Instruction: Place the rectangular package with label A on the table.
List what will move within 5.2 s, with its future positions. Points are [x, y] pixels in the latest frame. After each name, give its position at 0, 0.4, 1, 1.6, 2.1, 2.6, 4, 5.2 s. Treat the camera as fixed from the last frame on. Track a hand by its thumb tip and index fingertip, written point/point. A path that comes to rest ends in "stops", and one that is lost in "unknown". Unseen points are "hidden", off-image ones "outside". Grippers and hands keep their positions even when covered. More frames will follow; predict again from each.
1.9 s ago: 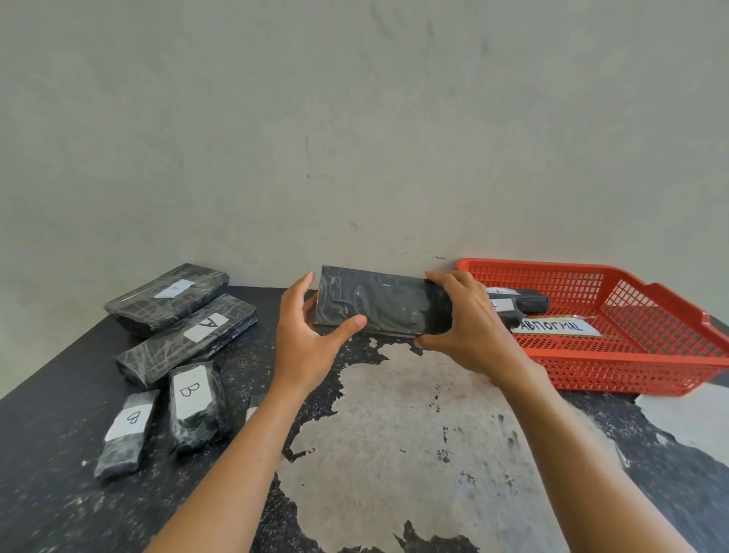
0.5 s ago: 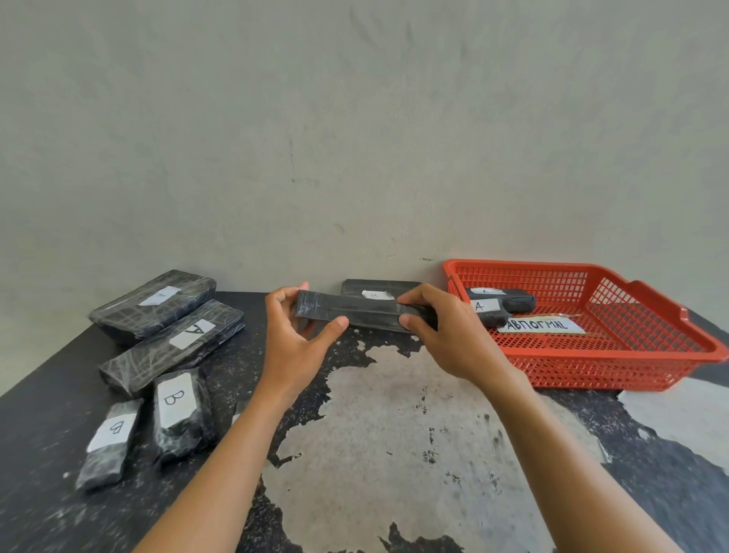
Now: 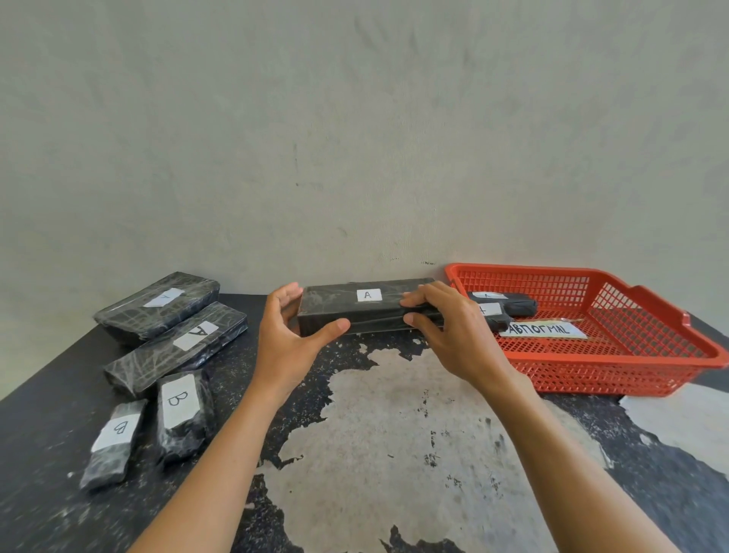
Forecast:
long black wrapped package labeled A: [367, 306] [358, 314] [369, 303] [373, 297] [358, 308] [348, 311] [373, 297] [381, 297]
left hand: [344, 324]/[305, 286] [351, 319]/[312, 296] [351, 319]/[343, 285] [356, 318]/[359, 294] [318, 300]/[298, 274] [327, 309]/[297, 280] [342, 313]/[332, 288] [349, 331]/[362, 302]
right hand: [408, 314]/[403, 303] [399, 320]/[396, 301] [376, 337]/[377, 281] [387, 317]/[375, 294] [384, 346]/[394, 312] [378, 325]/[378, 318] [389, 325]/[393, 273] [376, 326]/[410, 316]

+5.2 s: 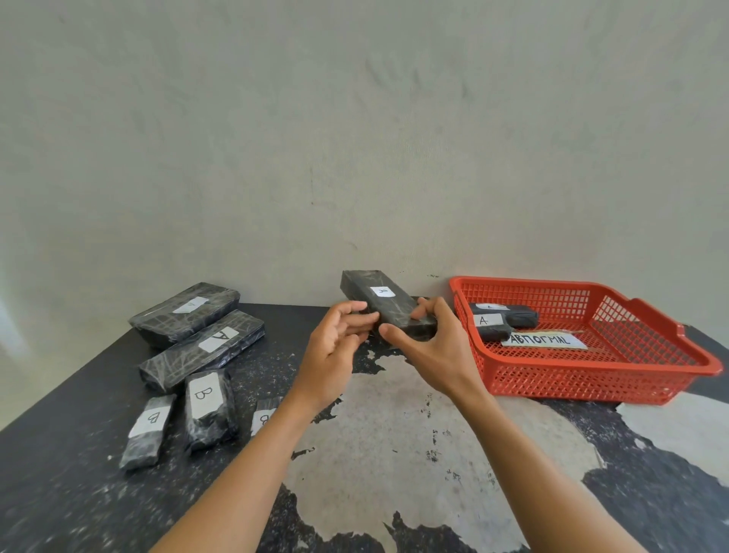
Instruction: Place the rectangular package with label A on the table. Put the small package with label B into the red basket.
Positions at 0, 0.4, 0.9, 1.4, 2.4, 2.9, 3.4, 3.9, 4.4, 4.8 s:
long black wrapped package labeled A: [385, 301] [382, 354] [383, 360] [384, 346] [387, 351] stops
small thin black package labeled B: [263, 420] [263, 420] [263, 420] [288, 403] [334, 372] [373, 335] [380, 326] [376, 326] [380, 330] [387, 328]
left hand: [357, 334]/[369, 308] [355, 359]/[355, 334] [359, 371]/[357, 349] [323, 366]/[327, 347] [316, 371]/[317, 346] [360, 337]/[355, 319] [369, 328]/[362, 317] [369, 334]/[350, 311] [375, 344]/[363, 321] [375, 335]/[365, 319]
right hand: [381, 328]/[413, 321] [409, 381]/[428, 366] [399, 379]/[384, 357] [388, 362]/[383, 338] [338, 386]/[335, 369] [380, 331]/[380, 333] [386, 332]/[387, 320] [383, 332]/[385, 309] [389, 332]/[391, 323] [391, 335]/[397, 325]

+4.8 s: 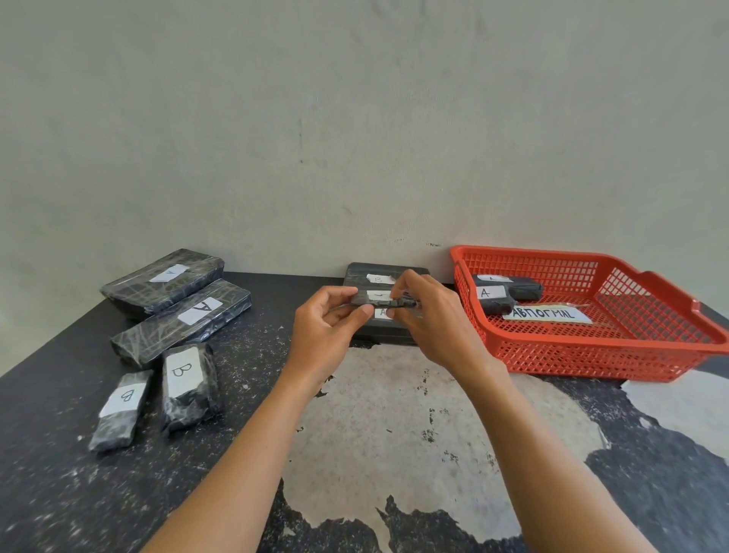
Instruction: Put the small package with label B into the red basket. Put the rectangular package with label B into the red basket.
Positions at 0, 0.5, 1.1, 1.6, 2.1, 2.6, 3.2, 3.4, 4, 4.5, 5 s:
small thin black package labeled B: [383, 301] [379, 295] [377, 288] [371, 300] [376, 300] [384, 306] [508, 293] [498, 317] stops
thick rectangular black package labeled B: [189, 383] [189, 383] [189, 383] [189, 383] [189, 383] [189, 383] [189, 383] [189, 383] [189, 383] [189, 383] [220, 354]
left hand: [370, 309]/[359, 291] [346, 304]/[357, 281] [365, 311]/[367, 299] [341, 300]/[355, 288] [359, 312]/[366, 293] [356, 311]/[363, 293] [444, 275]/[444, 269] [445, 285]/[445, 280] [441, 300]/[441, 292] [288, 356]/[276, 337] [242, 363]/[219, 345]
right hand: [388, 309]/[394, 299] [393, 301]/[387, 278] [386, 281]/[376, 291] [384, 308]/[379, 302] [391, 303]/[381, 294] [389, 318]/[385, 287] [508, 307]/[512, 287] [499, 326]/[501, 307] [487, 272]/[483, 267] [339, 352]/[335, 339] [288, 380]/[284, 356]

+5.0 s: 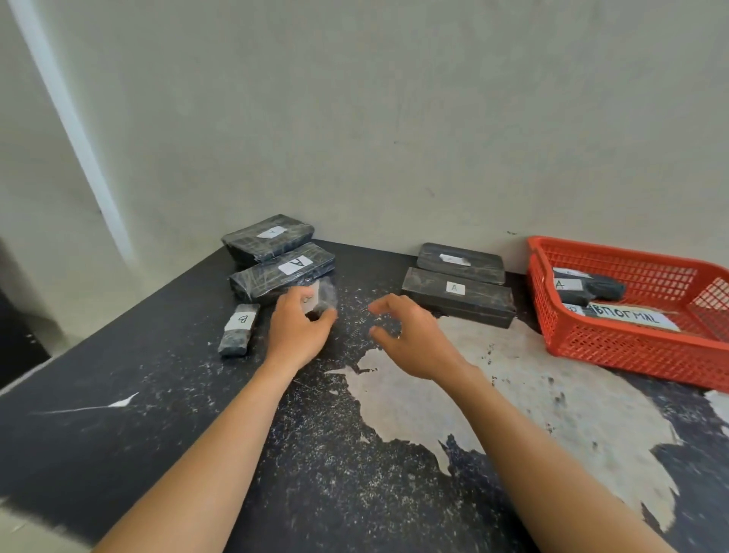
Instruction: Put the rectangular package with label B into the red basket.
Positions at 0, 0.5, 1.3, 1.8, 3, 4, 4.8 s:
thick rectangular black package labeled B: [316, 298] [414, 274] [423, 278] [430, 276] [433, 271] [430, 277] [431, 281]
left hand: [333, 307]/[314, 290] [378, 258]/[396, 268] [412, 278]/[400, 256] [413, 283]/[401, 256] [416, 272]/[405, 253] [408, 281]/[400, 259] [395, 278]/[407, 251]
right hand: [371, 325]/[368, 306] [409, 289]/[421, 264] [439, 275]/[448, 255] [437, 280]/[448, 255] [439, 275]/[457, 247] [430, 296]/[441, 257] [444, 286]/[430, 266]

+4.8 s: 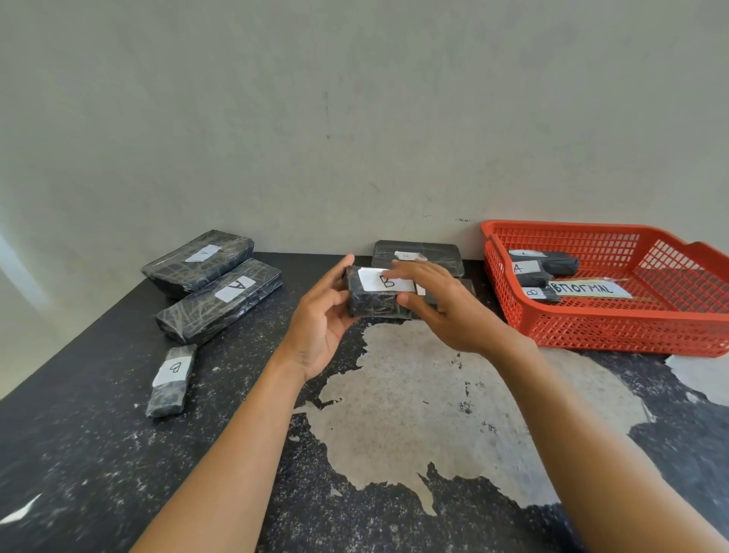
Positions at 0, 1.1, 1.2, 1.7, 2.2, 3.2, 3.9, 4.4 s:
thick rectangular black package labeled B: [387, 292] [393, 274] [397, 278] [387, 287] [384, 278] [377, 272] [393, 281] [516, 230]
left hand: [348, 292]/[357, 260] [345, 283]/[372, 274] [349, 278]/[364, 268] [357, 284]/[364, 279] [359, 287]/[352, 267] [358, 291]/[344, 259] [368, 298]/[346, 266] [459, 267]/[448, 245]
right hand: [402, 295]/[384, 275] [386, 294]/[398, 268] [390, 292]/[405, 271] [389, 294]/[397, 272] [394, 285]/[400, 258] [404, 289]/[396, 258] [399, 304]/[403, 260] [526, 254]/[524, 212]

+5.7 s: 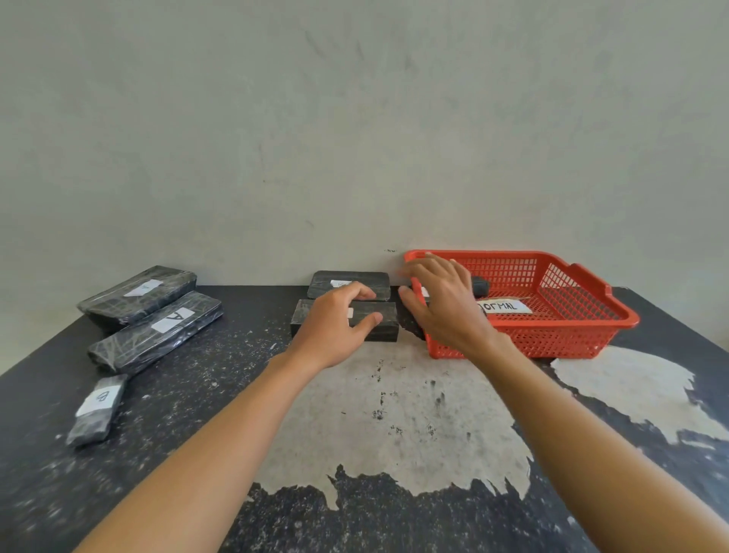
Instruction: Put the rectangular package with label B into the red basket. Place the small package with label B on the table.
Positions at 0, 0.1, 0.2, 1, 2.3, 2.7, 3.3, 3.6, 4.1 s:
small flat gray-black package labeled B: [97, 409] [97, 409] [97, 409] [124, 400] [275, 309] [276, 304] [277, 303] [278, 305] [284, 306]
left hand: [380, 313]/[376, 296] [362, 323]/[358, 305] [334, 335]/[329, 317] [138, 412]/[119, 388] [270, 312]/[254, 291] [270, 319]/[258, 301] [270, 317]/[251, 291] [273, 317]/[260, 299] [276, 316]/[264, 301]
right hand: [402, 286]/[399, 271] [374, 303]/[370, 287] [341, 321]/[337, 304] [213, 380]/[207, 363] [289, 303]/[289, 306] [288, 311]/[286, 298] [289, 312]/[294, 288] [287, 311]/[292, 293] [292, 312]/[294, 302]

